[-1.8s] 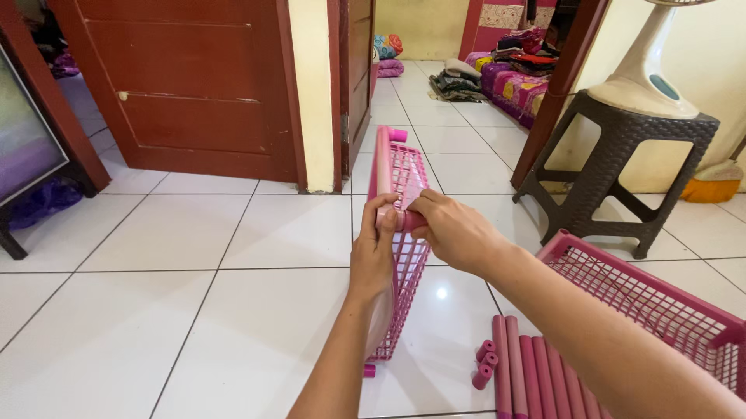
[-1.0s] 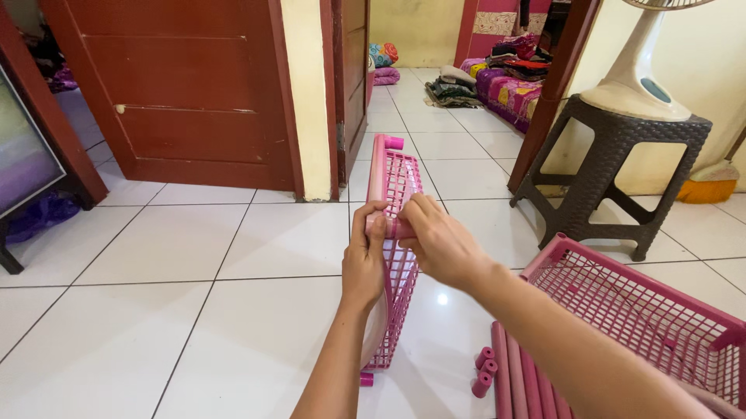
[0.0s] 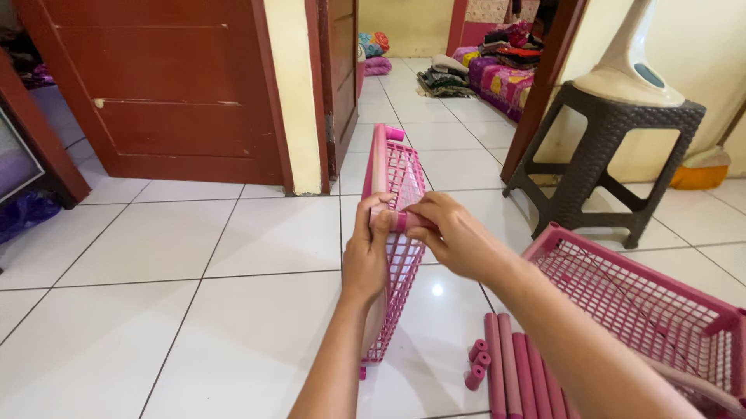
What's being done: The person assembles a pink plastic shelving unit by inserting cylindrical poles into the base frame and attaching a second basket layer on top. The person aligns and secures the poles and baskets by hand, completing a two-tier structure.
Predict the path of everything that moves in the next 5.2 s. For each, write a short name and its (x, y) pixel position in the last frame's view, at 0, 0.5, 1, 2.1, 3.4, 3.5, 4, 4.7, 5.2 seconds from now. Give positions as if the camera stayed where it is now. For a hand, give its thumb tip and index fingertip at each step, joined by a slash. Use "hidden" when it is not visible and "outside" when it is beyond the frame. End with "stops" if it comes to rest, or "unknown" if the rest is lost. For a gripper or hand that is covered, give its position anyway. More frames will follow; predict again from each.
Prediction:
pink basket with white paper liner: (393, 250) (394, 246) (408, 235) (341, 310) (355, 302) (349, 305) (382, 309) (363, 288) (356, 310)
short pale pink tube foot: (415, 221) (471, 249) (460, 343) hidden (473, 369) stops
left hand: (382, 211)/(388, 200) (375, 209)/(381, 198) (475, 233)/(450, 204) (397, 363)/(376, 311) (366, 373)/(342, 336) (375, 376)/(354, 338) (474, 400)/(466, 349) (420, 347)/(409, 322) (434, 380)/(422, 352)
right hand: (412, 236)/(409, 213) (460, 253)/(466, 240) (467, 349)/(455, 338) (437, 334)/(448, 325) (479, 366)/(499, 323) (494, 367)/(514, 336) (726, 418)/outside (685, 388)/(702, 357) (512, 352)/(507, 324)

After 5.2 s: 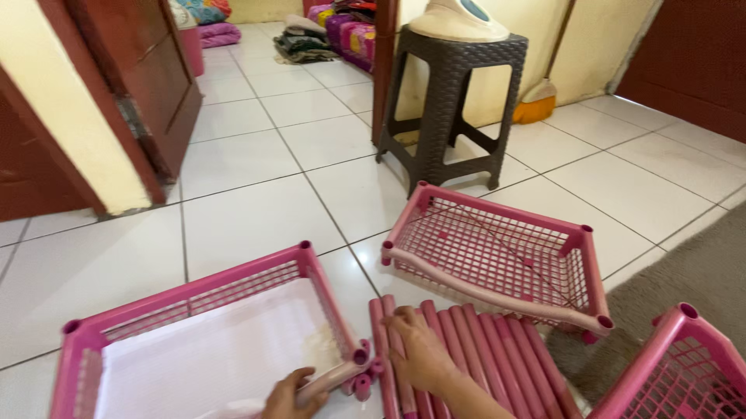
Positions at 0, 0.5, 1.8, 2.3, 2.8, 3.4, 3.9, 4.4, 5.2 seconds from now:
pink basket with white paper liner: (216, 349) (221, 371) (206, 375) (179, 406) (175, 408) (97, 418) (84, 367) (59, 364) (92, 368)
short pink tube foot: (362, 388) (362, 388) (362, 388) (362, 388) (366, 417) (305, 290) (222, 265) (145, 340) (119, 351)
left hand: (328, 399)/(312, 369) outside (291, 411)/(281, 398) outside/(277, 416) outside/(309, 416) (218, 301)/(209, 274) (153, 319)/(136, 269) (72, 317)/(150, 327) (71, 317)/(125, 335)
right hand: (393, 354)/(384, 322) (428, 373)/(422, 357) (403, 394)/(411, 369) (405, 398)/(408, 371) (372, 413)/(362, 406) (329, 288)/(319, 276) (224, 267)/(221, 238) (164, 352)/(158, 298) (139, 346)/(146, 321)

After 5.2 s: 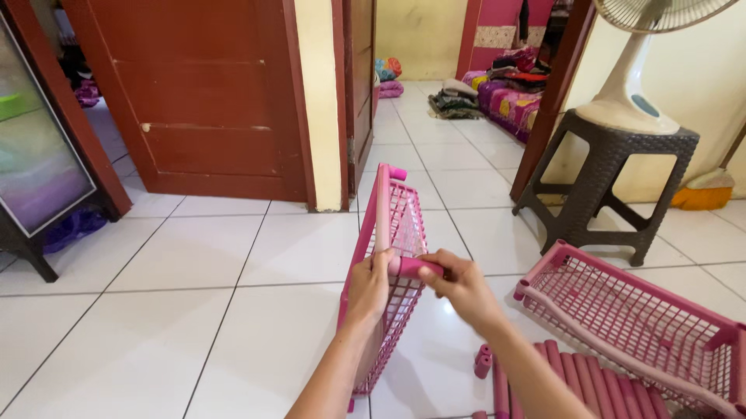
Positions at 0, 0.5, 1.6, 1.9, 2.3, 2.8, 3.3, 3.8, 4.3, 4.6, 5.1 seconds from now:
pink basket with white paper liner: (385, 279) (381, 272) (404, 248) (393, 248) (393, 283) (412, 269) (416, 266) (421, 275) stops
short pink tube foot: (420, 269) (417, 266) (427, 269) (418, 329) (405, 373) (422, 354) (418, 348) (420, 361) (415, 371) (415, 372) (415, 366)
short pink tube foot: (481, 367) (481, 367) (481, 367) (481, 367) (481, 367) (473, 361) (473, 323) (453, 304) (453, 305) (446, 305) (439, 303)
left hand: (387, 250)/(396, 270) (382, 246)/(396, 263) (391, 257)/(406, 261) (394, 304)/(391, 287) (362, 239)/(360, 232) (398, 295)/(385, 271) (402, 303)/(394, 280) (408, 301)/(400, 282) (413, 290)/(412, 289) (413, 288)/(410, 295) (414, 281)/(410, 291)
right hand: (420, 272)/(416, 263) (421, 278)/(422, 253) (432, 273)/(425, 261) (422, 337)/(414, 316) (439, 387)/(424, 366) (473, 358)/(475, 338) (473, 320)/(476, 312) (458, 301)/(460, 288) (459, 305)/(460, 295) (450, 309)/(451, 289) (447, 312)/(446, 287)

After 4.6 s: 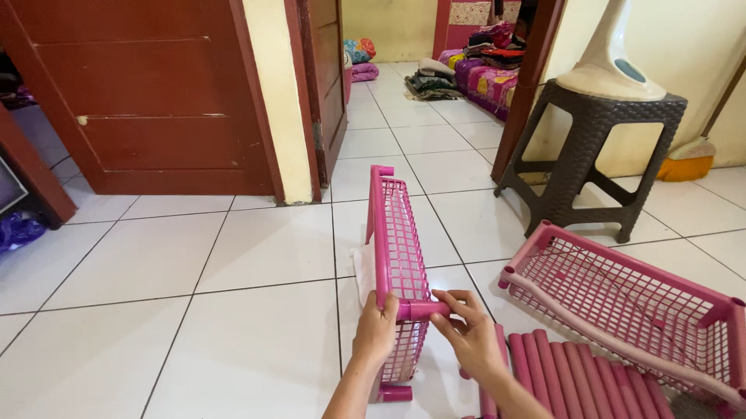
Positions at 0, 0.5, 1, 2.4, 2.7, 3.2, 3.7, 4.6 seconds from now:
pink basket with white paper liner: (396, 282) (396, 278) (398, 277) (400, 283) (408, 286) (394, 273) (405, 268) (387, 279)
short pale pink tube foot: outside outside outside hidden (467, 407) (435, 268) (413, 302) (460, 270)
short pink tube foot: (429, 311) (420, 308) (428, 308) (425, 309) (439, 313) (457, 377) (434, 394) outside
left hand: (391, 293)/(389, 300) (390, 286)/(388, 296) (425, 301)/(396, 299) (403, 275)/(391, 278) (404, 267)/(408, 276) (409, 332)/(403, 323) (397, 333)/(378, 281) (387, 263)/(380, 216)
right hand: (433, 317)/(434, 292) (430, 321)/(428, 291) (444, 313)/(441, 296) (447, 394)/(449, 391) (447, 376)/(450, 373) (420, 277)/(425, 262) (398, 326)/(401, 295) (454, 270)/(448, 249)

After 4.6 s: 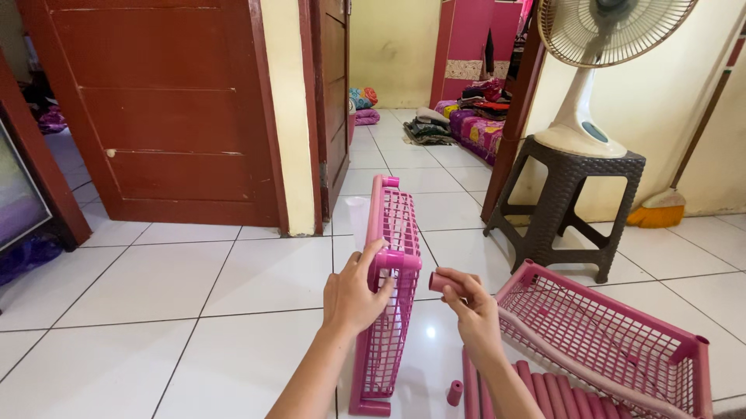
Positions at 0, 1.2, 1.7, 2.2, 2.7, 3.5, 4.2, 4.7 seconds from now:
pink basket with white paper liner: (388, 291) (384, 289) (387, 292) (386, 279) (375, 268) (380, 264) (379, 263) (375, 259)
short pale pink tube foot: (445, 283) (430, 268) (421, 265) (416, 258) (396, 256) (400, 254) (399, 253) (387, 257)
left hand: (388, 277)/(384, 240) (391, 266)/(391, 253) (392, 266)/(378, 240) (419, 265)/(361, 239) (421, 260)/(341, 238) (419, 254)/(356, 241) (422, 266)/(354, 242) (413, 271)/(351, 249)
right hand: (442, 286)/(438, 269) (435, 264)/(430, 254) (437, 259)/(422, 241) (436, 260)/(421, 243) (437, 250)/(407, 246) (417, 254)/(410, 237) (419, 257)/(367, 222) (412, 262)/(333, 247)

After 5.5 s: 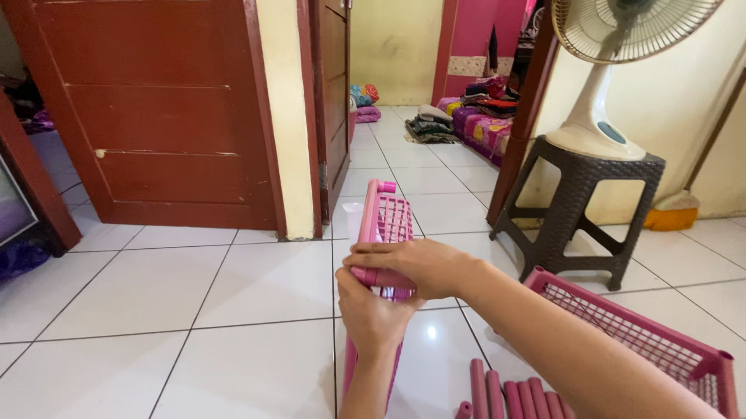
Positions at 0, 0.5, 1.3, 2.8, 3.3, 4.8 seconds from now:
pink basket with white paper liner: (381, 291) (382, 307) (393, 321) (403, 311) stops
short pale pink tube foot: (395, 278) (396, 281) (385, 213) (393, 220) stops
short pink tube foot: (464, 411) (464, 411) (464, 411) (463, 359) (441, 351) (438, 351)
left hand: (426, 289)/(359, 266) (376, 239)/(368, 261) (390, 363)/(384, 345) (406, 336)/(396, 321) (408, 337)/(398, 324) (418, 345)/(384, 322)
right hand: (412, 300)/(347, 260) (414, 261)/(409, 257) (398, 303)/(417, 266) (481, 364)/(475, 352) (454, 350)/(449, 334) (431, 374)/(454, 341)

